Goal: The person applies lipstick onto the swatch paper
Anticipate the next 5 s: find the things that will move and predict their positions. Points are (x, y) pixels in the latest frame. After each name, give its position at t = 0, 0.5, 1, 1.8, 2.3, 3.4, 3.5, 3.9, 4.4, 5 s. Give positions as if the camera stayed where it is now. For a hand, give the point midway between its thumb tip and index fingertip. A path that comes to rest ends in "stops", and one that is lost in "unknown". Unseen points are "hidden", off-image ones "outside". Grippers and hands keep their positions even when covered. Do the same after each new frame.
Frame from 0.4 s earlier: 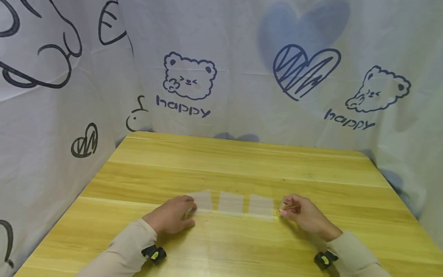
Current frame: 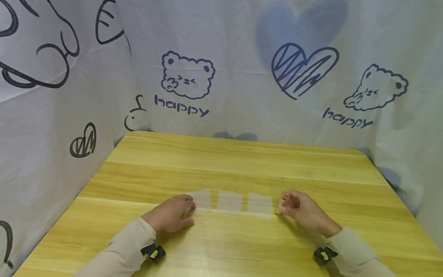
metallic tube of red lipstick: (282, 205) (284, 198) (274, 196) (260, 195) (252, 198) (253, 197) (254, 197) (259, 196) (265, 193) (268, 193)
clear lipstick cap: (284, 198) (279, 191) (267, 192) (253, 192) (244, 196) (240, 197) (239, 197) (236, 195) (234, 196) (232, 205)
left hand: (195, 211) (202, 204) (214, 197) (231, 193) (237, 193) (237, 196) (235, 195) (233, 192) (231, 196) (230, 204)
right hand: (275, 200) (273, 195) (265, 193) (255, 194) (249, 196) (249, 196) (251, 195) (256, 194) (262, 191) (262, 191)

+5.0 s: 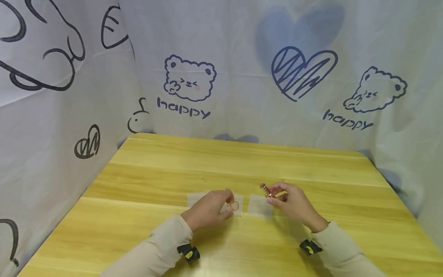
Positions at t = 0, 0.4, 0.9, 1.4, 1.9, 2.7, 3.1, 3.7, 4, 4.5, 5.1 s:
metallic tube of red lipstick: (269, 193) (268, 194) (266, 196) (264, 196) (259, 192) (247, 189) (243, 187) (241, 185) stops
clear lipstick cap: (233, 205) (234, 213) (233, 220) (233, 223) stops
left hand: (231, 204) (232, 213) (232, 220) (234, 219) (237, 197) (239, 184) (237, 180) stops
right hand: (263, 192) (263, 193) (260, 195) (259, 195) (255, 191) (246, 188) (242, 188) (241, 187) (244, 182) stops

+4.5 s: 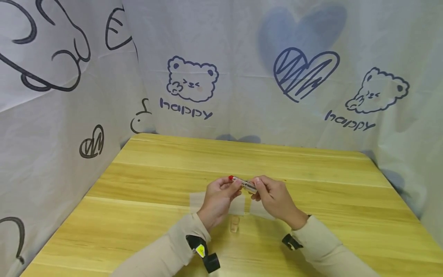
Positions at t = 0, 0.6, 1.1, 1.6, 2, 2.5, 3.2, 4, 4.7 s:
metallic tube of red lipstick: (244, 184) (243, 182) (242, 178) (241, 173) (239, 174) (234, 179) (228, 183) (220, 185) (217, 187)
left hand: (237, 177) (236, 178) (235, 177) (224, 176) (217, 182) (199, 201) (197, 200) stops
right hand: (248, 181) (246, 183) (244, 179) (242, 172) (239, 173) (234, 179) (228, 181) (220, 183) (216, 185)

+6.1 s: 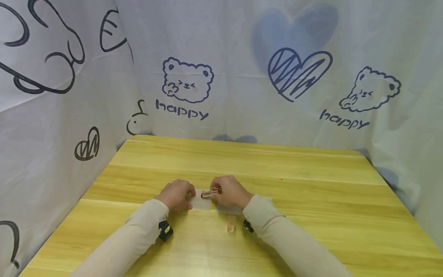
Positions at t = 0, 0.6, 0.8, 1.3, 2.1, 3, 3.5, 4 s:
metallic tube of red lipstick: (212, 193) (210, 200) (210, 202) (212, 198) (227, 189) (241, 189) stops
left hand: (194, 198) (194, 198) (194, 198) (194, 198) (200, 196) (222, 199) stops
right hand: (210, 191) (210, 197) (210, 199) (212, 196) (226, 188) (240, 187) stops

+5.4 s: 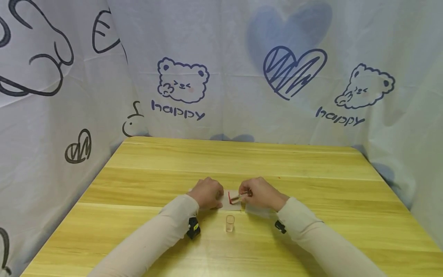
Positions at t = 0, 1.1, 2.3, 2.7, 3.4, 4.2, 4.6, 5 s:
metallic tube of red lipstick: (241, 196) (246, 196) (265, 191) (265, 191) (266, 190) (267, 195) (268, 198) (269, 203)
left hand: (222, 198) (224, 197) (244, 201) stops
right hand: (238, 194) (245, 193) (262, 190) (262, 189) (262, 188) (263, 193) (264, 197) (265, 201)

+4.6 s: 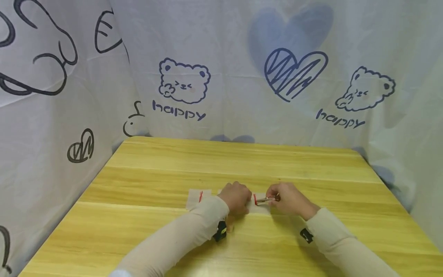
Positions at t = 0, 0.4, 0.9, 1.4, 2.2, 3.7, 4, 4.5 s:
metallic tube of red lipstick: (268, 199) (268, 204) (269, 205) (270, 201) (258, 182) (232, 188) stops
left hand: (245, 205) (246, 205) (246, 204) (247, 200) (233, 179) (229, 182) stops
right hand: (264, 198) (265, 202) (265, 203) (266, 198) (258, 182) (235, 185) (234, 185) (237, 182)

